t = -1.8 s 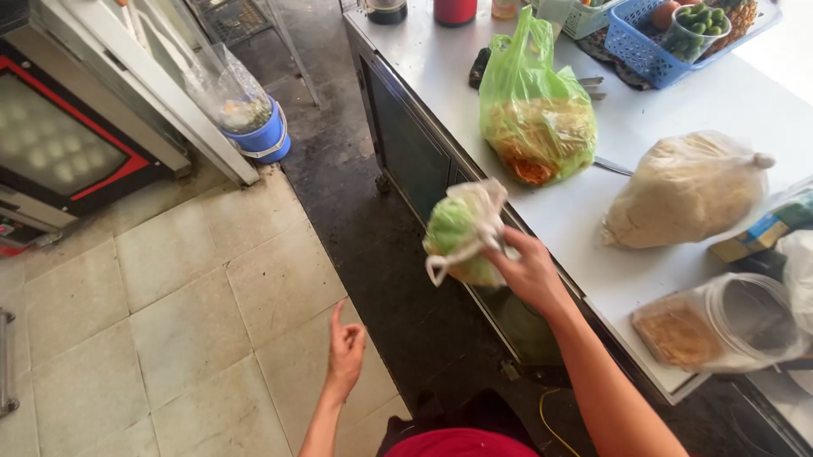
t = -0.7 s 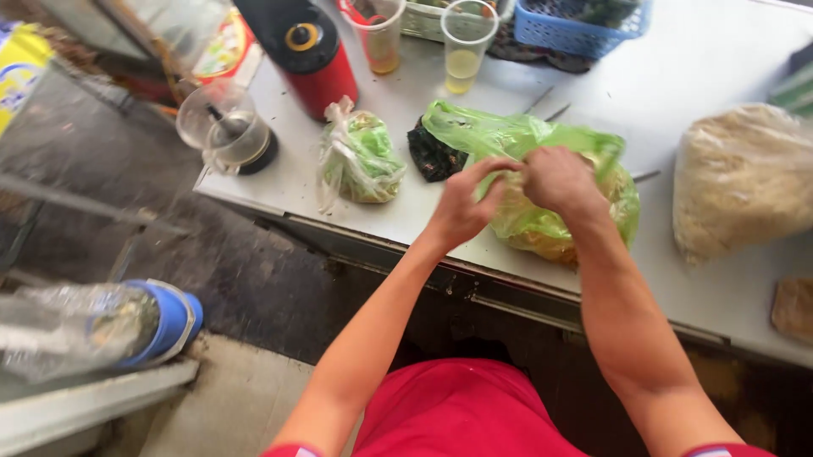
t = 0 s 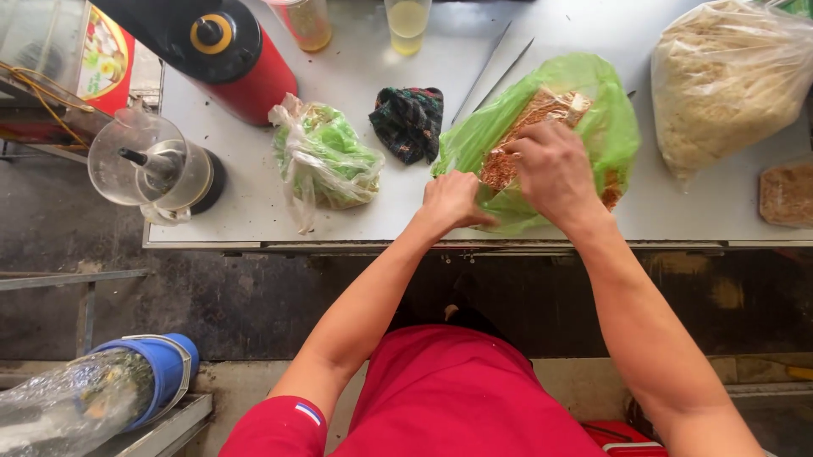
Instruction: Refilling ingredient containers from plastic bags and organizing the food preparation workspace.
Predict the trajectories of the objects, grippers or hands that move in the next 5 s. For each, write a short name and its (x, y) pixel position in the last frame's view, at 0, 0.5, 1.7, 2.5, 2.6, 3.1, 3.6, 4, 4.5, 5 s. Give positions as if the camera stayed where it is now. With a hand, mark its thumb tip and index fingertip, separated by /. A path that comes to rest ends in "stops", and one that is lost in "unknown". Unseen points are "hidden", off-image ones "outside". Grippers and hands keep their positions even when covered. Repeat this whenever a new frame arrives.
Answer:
green plastic bag: (540, 146) (548, 160) (535, 161) stops
full printed packet of dried shrimp: (533, 133) (533, 166) (587, 85) (708, 345) (726, 374) (810, 433) (791, 329) (789, 211) (811, 186) (796, 181)
left hand: (492, 220)/(467, 204) (488, 169)/(484, 183) (518, 19)/(533, 35) (693, 363)/(753, 307) (724, 402)/(787, 344) outside outside outside outside outside/(802, 213)
right hand: (512, 159)/(510, 147) (558, 240)/(566, 235) (644, 52)/(656, 79) outside outside outside outside outside outside outside

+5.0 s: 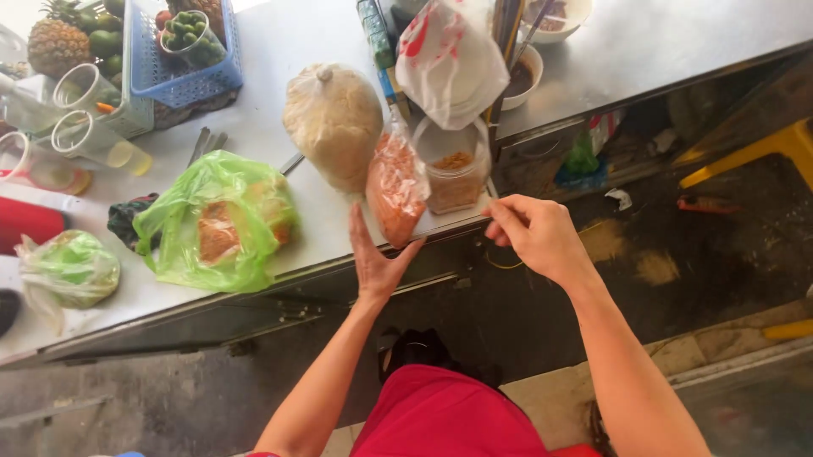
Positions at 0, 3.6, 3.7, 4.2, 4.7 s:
clear plastic jar with orange contents: hidden (678, 55) (651, 126) (415, 343) (124, 336)
round pink lid: hidden outside (645, 53) (354, 345) (43, 340)
left hand: (420, 242)/(353, 206) outside/(656, 84) (785, 153)/(610, 171) (451, 354)/(358, 389) (142, 334)/(85, 379)
right hand: (487, 209)/(482, 200) (684, 37)/(639, 7) (671, 81)/(630, 27) (401, 334)/(307, 278) (179, 278)/(167, 261)

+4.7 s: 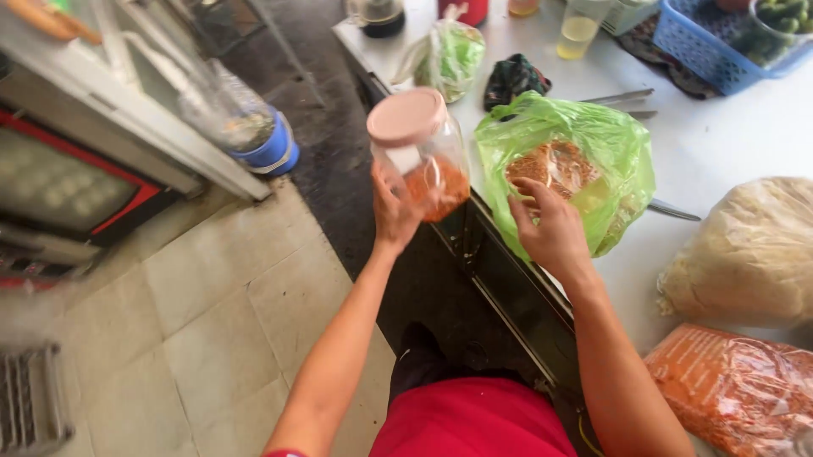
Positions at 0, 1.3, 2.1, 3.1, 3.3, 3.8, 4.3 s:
partly filled packet of dried shrimp: (553, 171) (552, 192) (568, 193) (551, 164) (558, 157) (573, 131) (598, 105)
clear plastic jar with orange contents: (423, 165) (474, 79) stops
round pink lid: (406, 116) (482, 49) stops
left hand: (441, 192)/(380, 156) (537, 198)/(545, 194) (546, 169)/(552, 169) (556, 108)/(562, 106) (551, 111)/(556, 109) (571, 68)/(575, 66) (546, 85)/(550, 68)
right hand: (511, 202)/(519, 179) (542, 215)/(549, 205) (577, 209)/(588, 207) (606, 163)/(607, 162) (601, 157)/(612, 161) (597, 123)/(605, 129) (629, 69)/(645, 69)

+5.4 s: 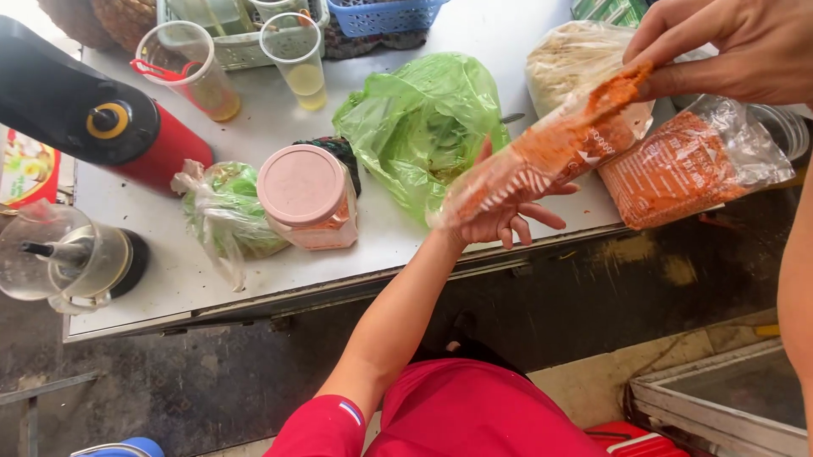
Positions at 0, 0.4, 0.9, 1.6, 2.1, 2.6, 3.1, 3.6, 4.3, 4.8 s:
green plastic bag: (426, 133) (426, 133) (445, 135) (434, 102) (399, 123) stops
partly filled packet of dried shrimp: (546, 152) (511, 193) (425, 185) (417, 199) (443, 184) (465, 147) (448, 105) (454, 96) (460, 93) (479, 97)
black-handled scissors: (511, 118) (511, 118) (511, 118) (511, 118) (509, 132) (552, 186) (567, 187) (545, 178) (553, 171) (558, 163)
left hand: (486, 144)/(560, 181) (463, 185)/(503, 186) (391, 202)/(426, 173) (376, 216)/(411, 181) (397, 195)/(431, 163) (444, 170)/(453, 158) (434, 129)/(451, 113) (445, 118)/(448, 102) (467, 119)/(459, 99) (474, 124)/(474, 106)
right hand: (644, 87)/(631, 82) (592, 120)/(569, 86) (489, 130)/(508, 115) (467, 93)/(458, 99) (472, 147)/(472, 143) (543, 205)/(559, 176) (556, 203)/(558, 191) (525, 201)/(531, 176) (534, 197)/(541, 172) (538, 186)/(543, 164)

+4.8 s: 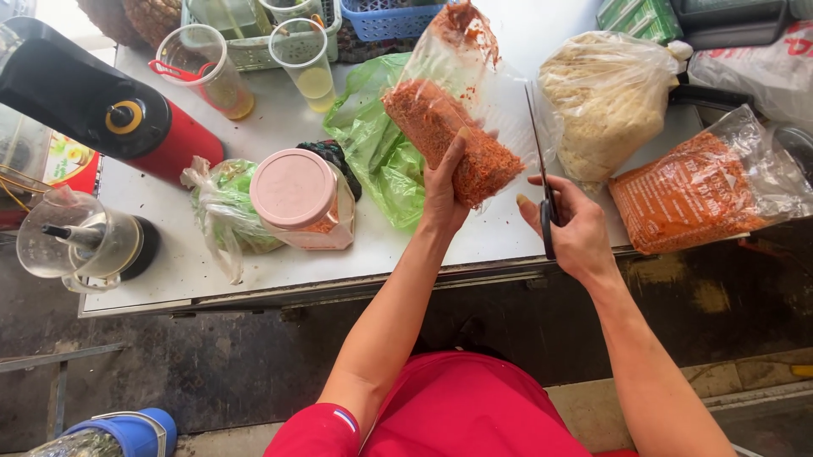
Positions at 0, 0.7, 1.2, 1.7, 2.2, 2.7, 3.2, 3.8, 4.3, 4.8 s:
partly filled packet of dried shrimp: (457, 114) (443, 131) (280, 155) (247, 169) (526, 142) (557, 148) (551, 144) (557, 150) stops
clear plastic jar with orange contents: (306, 209) (306, 209) (306, 209) (306, 209) (306, 209) (306, 209) (319, 212) (338, 220) (352, 233) (355, 235)
round pink lid: (292, 188) (292, 188) (292, 188) (292, 188) (292, 188) (292, 188) (301, 182) (350, 199) (376, 222) (404, 242)
black-handled scissors: (544, 184) (546, 178) (522, 191) stops
left hand: (458, 139)/(465, 120) (425, 151)/(456, 139) (221, 184)/(261, 149) (196, 220)/(238, 168) (504, 150)/(532, 143) (476, 175)/(483, 174) (362, 232)/(266, 229) (373, 247)/(299, 175) (367, 281)/(327, 169) (350, 280)/(330, 166)
right hand: (520, 206)/(531, 183) (523, 196)/(544, 181) (409, 182)/(414, 144) (261, 226)/(256, 178) (568, 175)/(558, 158) (604, 178)/(598, 170) (527, 174)/(556, 142) (316, 225)/(328, 147) (392, 275)/(350, 188) (423, 268)/(358, 210)

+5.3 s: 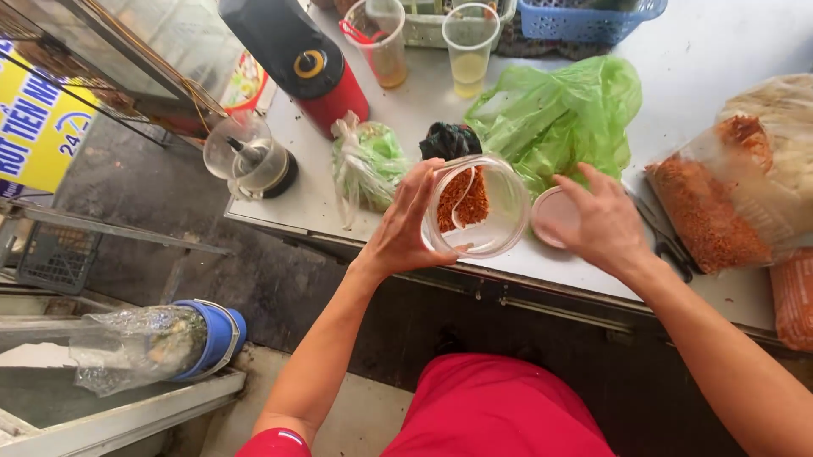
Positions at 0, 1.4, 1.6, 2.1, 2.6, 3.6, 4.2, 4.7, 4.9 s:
partly filled packet of dried shrimp: (714, 197) (714, 197) (714, 197) (714, 197) (721, 199) (676, 172) (624, 90) (614, 79) (596, 82)
clear plastic jar with orange contents: (473, 207) (496, 213) (501, 196) (488, 175) (488, 175) (488, 175) (480, 176) (502, 166) (512, 166)
small white plastic spoon: (462, 199) (492, 218) (520, 187) (632, 250) stops
left hand: (460, 249)/(428, 168) (482, 251)/(497, 167) (483, 243)/(482, 152) (485, 224)/(444, 132) (627, 268)/(618, 206) (634, 232)/(609, 179) (502, 209)/(417, 169) (526, 204)/(467, 141) (536, 203)/(480, 142)
right hand: (536, 238)/(558, 178) (521, 221)/(526, 223) (552, 204)/(566, 200) (671, 226)/(685, 228) (754, 190)/(765, 195) (786, 161)/(690, 122) (735, 68)/(678, 22) (696, 21)/(686, 2) (660, 19)/outside

